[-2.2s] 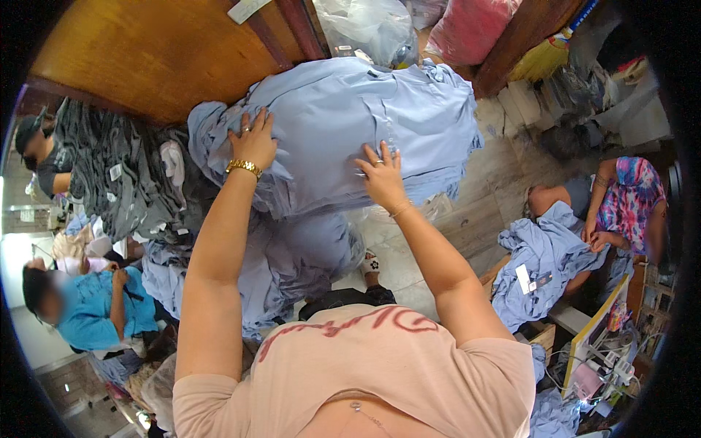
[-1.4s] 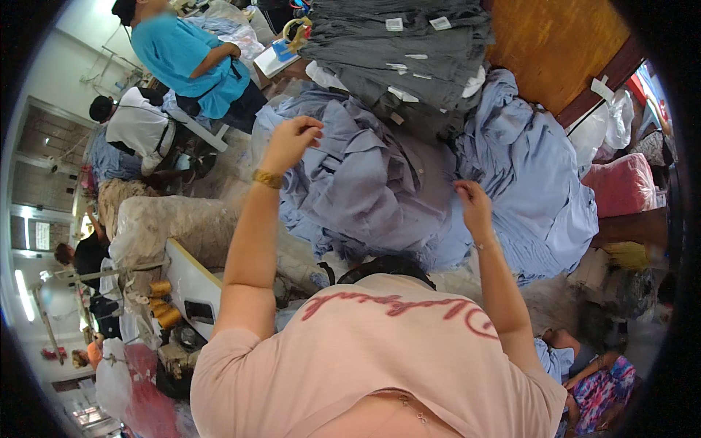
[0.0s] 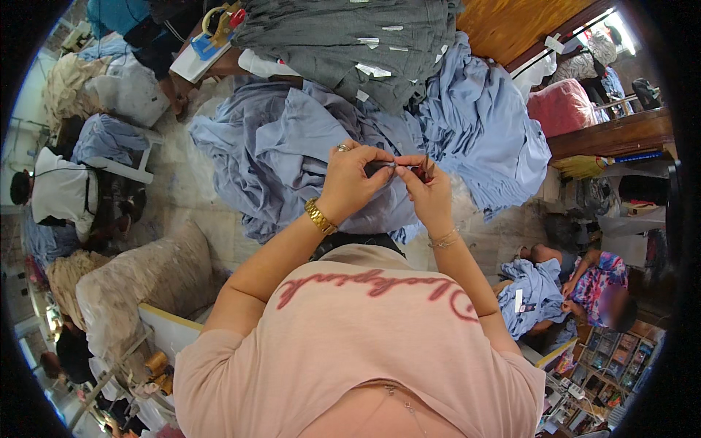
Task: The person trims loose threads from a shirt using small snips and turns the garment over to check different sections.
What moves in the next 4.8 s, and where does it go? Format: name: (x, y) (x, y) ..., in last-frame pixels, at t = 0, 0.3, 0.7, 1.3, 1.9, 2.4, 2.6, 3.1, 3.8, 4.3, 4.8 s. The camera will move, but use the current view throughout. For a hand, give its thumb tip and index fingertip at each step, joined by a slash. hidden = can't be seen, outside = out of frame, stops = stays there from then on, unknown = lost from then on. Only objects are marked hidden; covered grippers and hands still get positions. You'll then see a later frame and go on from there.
small red thread snips: (423, 171) (435, 165) (423, 191) (419, 200) (413, 197) (405, 199) (404, 200) (400, 200) (409, 177) (409, 172) (411, 167)
left hand: (388, 167)/(385, 157) (393, 170)/(391, 164) (392, 171)/(392, 166) (391, 171)/(390, 166) (393, 174)/(394, 168) (385, 177)/(387, 171) (384, 179)/(386, 174) (385, 182)/(387, 177) (378, 183)/(374, 177) (381, 185)/(374, 171) (375, 182)/(378, 170)
right hand: (401, 168)/(399, 164) (405, 166)/(402, 163) (421, 161)/(407, 159) (418, 176)/(400, 187) (412, 179)/(400, 190) (404, 180)/(394, 192) (401, 182)/(393, 194) (401, 184)/(390, 198) (388, 176)/(385, 175) (387, 174)/(383, 176) (384, 168)/(387, 171)

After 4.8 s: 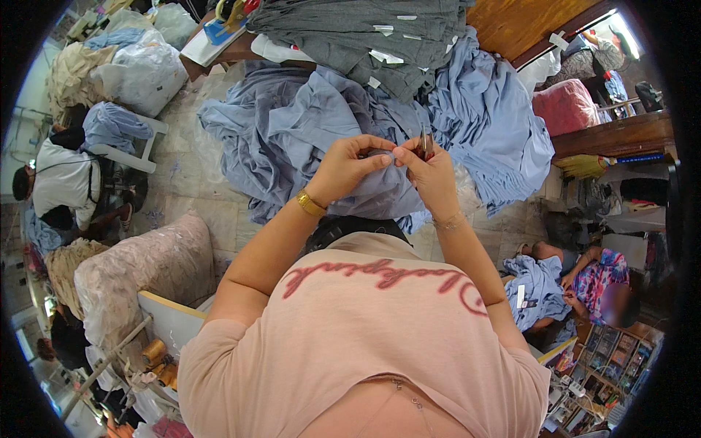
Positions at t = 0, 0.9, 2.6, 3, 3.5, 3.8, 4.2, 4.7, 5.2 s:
small red thread snips: (425, 148) (406, 161) (406, 166) (405, 164) (405, 166) (415, 164) (412, 162) (419, 151) (414, 164)
left hand: (389, 161)/(392, 151) (390, 151)/(394, 144) (388, 163)/(391, 153) (389, 163)/(391, 152) (387, 166)/(390, 155) (385, 160)/(390, 148) (382, 159)/(380, 136) (388, 164)/(386, 148) (384, 157)/(386, 147)
right hand: (398, 148)/(401, 152) (411, 157)/(402, 172) (405, 163)/(404, 181) (406, 162)/(406, 181) (403, 169)/(407, 179) (396, 165)/(401, 149) (392, 158)/(389, 153) (393, 150)/(394, 155) (414, 150)/(398, 157)

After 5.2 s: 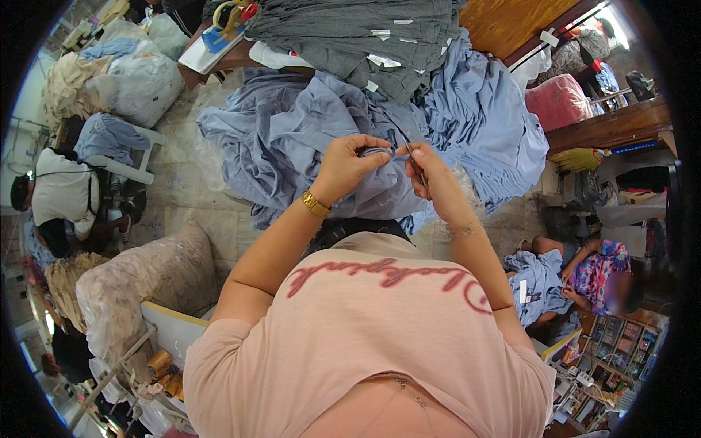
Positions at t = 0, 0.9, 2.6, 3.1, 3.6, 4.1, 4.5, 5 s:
small red thread snips: (416, 163) (401, 160) (403, 167) (411, 165) (423, 159) (421, 160) (428, 153) (425, 159)
right hand: (416, 150)/(399, 157) (408, 157)/(396, 166) (400, 159)/(403, 179) (395, 162)/(397, 151) (399, 160)/(397, 157) (401, 158)/(399, 155) stops

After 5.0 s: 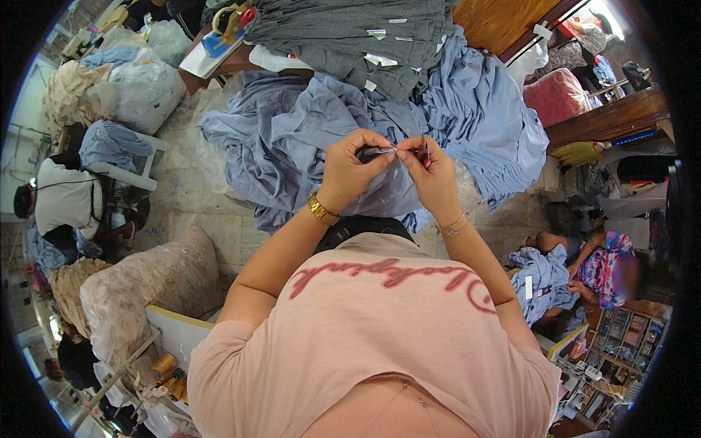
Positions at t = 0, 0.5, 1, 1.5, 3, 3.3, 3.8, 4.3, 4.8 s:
light blue button shirt: (359, 159) (360, 159) (359, 159) (359, 160) (356, 158) (355, 159) (355, 161) (352, 164) (320, 179)
small red thread snips: (424, 153) (410, 165) (408, 163) (402, 164) (393, 172) (393, 175) (416, 157) (419, 153) (404, 150)
left hand: (390, 157)/(385, 148) (388, 154)/(381, 137) (388, 158)/(385, 144) (386, 161)/(386, 146) (376, 162)/(380, 152) (375, 165)/(380, 153) (378, 167)/(380, 153) (372, 165)/(366, 133) (368, 163)/(366, 154)
right hand: (402, 151)/(402, 147) (411, 159)/(395, 162) (407, 158)/(396, 168) (400, 159)/(403, 179) (384, 157)/(387, 177) (385, 156)/(387, 179) (393, 158)/(396, 166) (400, 152)/(394, 150) (382, 156)/(379, 154)

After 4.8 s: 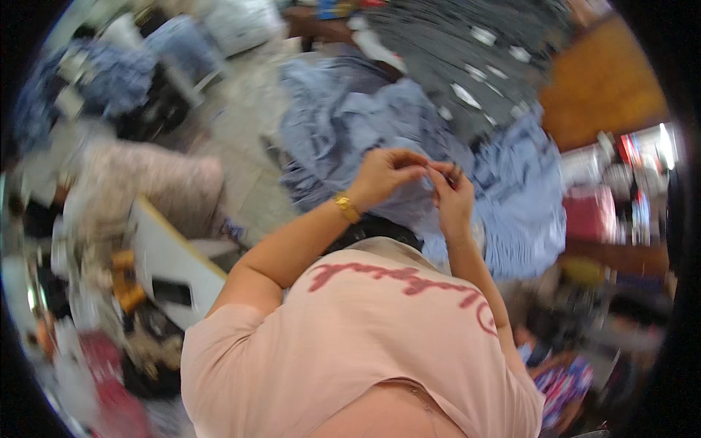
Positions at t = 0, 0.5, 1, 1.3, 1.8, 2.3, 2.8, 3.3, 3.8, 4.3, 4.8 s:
light blue button shirt: (389, 159) (389, 159) (389, 159) (389, 159) (403, 162) (438, 174) (425, 165) stops
small red thread snips: (453, 176) (345, 217) (404, 180) (439, 190) (408, 181) (496, 160) (461, 175) (468, 177) (466, 186) (476, 190) (462, 189)
left hand: (420, 171)/(422, 163) (290, 227)/(290, 224) (204, 314)/(202, 314) (198, 316)/(193, 316) (380, 167)/(383, 150) (425, 142)/(436, 143) (430, 154)/(435, 152) (437, 166)/(439, 167) (437, 166)/(437, 168) (439, 169)/(439, 171) (424, 124)/(425, 118)
right hand: (434, 172)/(431, 169) (337, 222)/(317, 210) (386, 179)/(377, 175) (429, 188)/(424, 184) (395, 183)/(408, 183) (480, 152)/(478, 156) (450, 163)/(452, 157) (468, 163)/(470, 164) (454, 177)/(458, 169) (473, 174)/(472, 177) (444, 177)/(450, 167)

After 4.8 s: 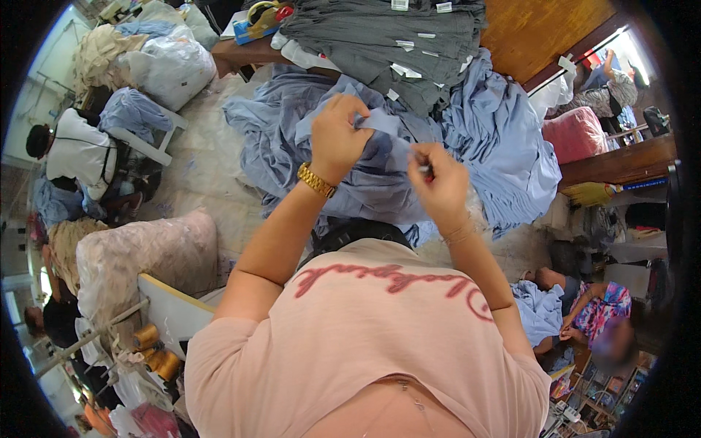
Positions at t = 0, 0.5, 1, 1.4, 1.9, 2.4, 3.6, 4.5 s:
light blue button shirt: (375, 161) (367, 162) (372, 168) (374, 169) (375, 169) (369, 168) (366, 167) (471, 250)
small red thread snips: (426, 171) (420, 134) (434, 148) (442, 150) (437, 157) (403, 159) (412, 145) (524, 268)
left hand: (367, 118)/(365, 112) (360, 127)/(377, 120) (372, 146)/(373, 146) (375, 145)/(380, 143) (374, 152)/(375, 146) (378, 142)/(379, 129) (345, 114)/(343, 105) (449, 278)/(469, 239)
right hand: (403, 165)/(406, 153) (400, 134)/(403, 137) (406, 149)/(418, 154) (414, 153)/(422, 153) (414, 161)/(420, 159) (394, 160)/(403, 153) (397, 148)/(405, 140) (500, 266)/(510, 258)

